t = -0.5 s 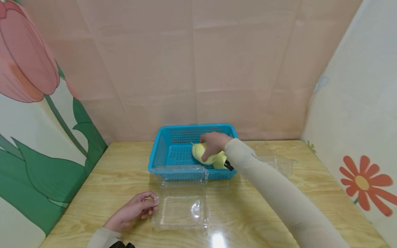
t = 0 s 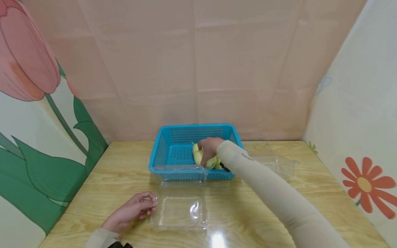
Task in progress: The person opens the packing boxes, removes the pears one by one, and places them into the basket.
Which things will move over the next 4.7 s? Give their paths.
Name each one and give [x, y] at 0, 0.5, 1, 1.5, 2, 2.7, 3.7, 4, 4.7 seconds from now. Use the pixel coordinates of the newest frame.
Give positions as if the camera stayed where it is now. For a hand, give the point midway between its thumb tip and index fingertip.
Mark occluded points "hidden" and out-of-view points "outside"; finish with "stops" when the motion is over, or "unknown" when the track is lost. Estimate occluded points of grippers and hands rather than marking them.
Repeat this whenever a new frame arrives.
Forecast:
clear plastic clamshell box: [180, 200] [179, 200] [179, 200] [171, 201] [153, 201] [132, 199] [129, 182] [133, 173] [134, 170]
left hand: [163, 205] [162, 205] [161, 206] [151, 208] [136, 209] [113, 203] [113, 188] [120, 179] [119, 172]
right hand: [208, 158] [207, 159] [209, 162] [213, 161] [218, 165] [220, 174] [221, 204] [220, 209] [220, 213]

